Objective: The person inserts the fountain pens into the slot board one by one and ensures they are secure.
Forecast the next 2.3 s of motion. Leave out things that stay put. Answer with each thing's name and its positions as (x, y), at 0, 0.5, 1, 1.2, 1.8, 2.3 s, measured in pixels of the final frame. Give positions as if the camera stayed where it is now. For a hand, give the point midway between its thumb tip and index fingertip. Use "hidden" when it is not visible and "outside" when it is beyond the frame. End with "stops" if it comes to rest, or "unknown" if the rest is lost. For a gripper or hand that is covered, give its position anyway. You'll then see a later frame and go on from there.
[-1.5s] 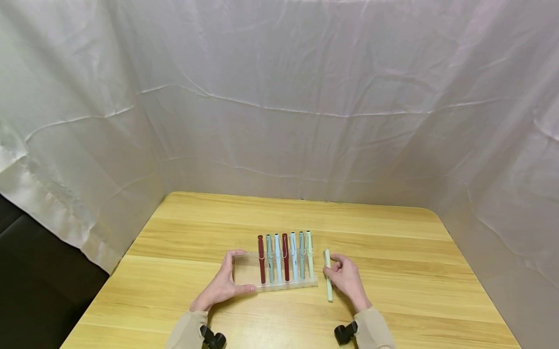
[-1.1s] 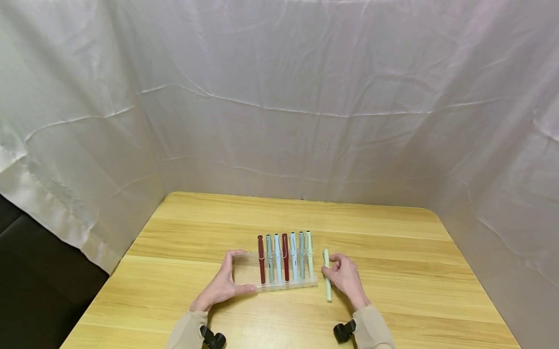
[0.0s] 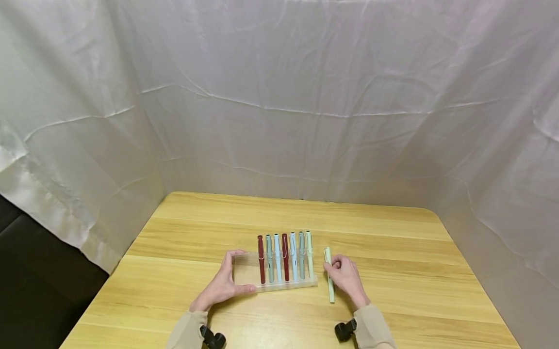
pale green fountain pen: (330, 275) (331, 272) (333, 266) (334, 263) (334, 259) (320, 256)
right hand: (329, 266) (331, 262) (335, 256) (336, 253) (337, 250) (324, 247)

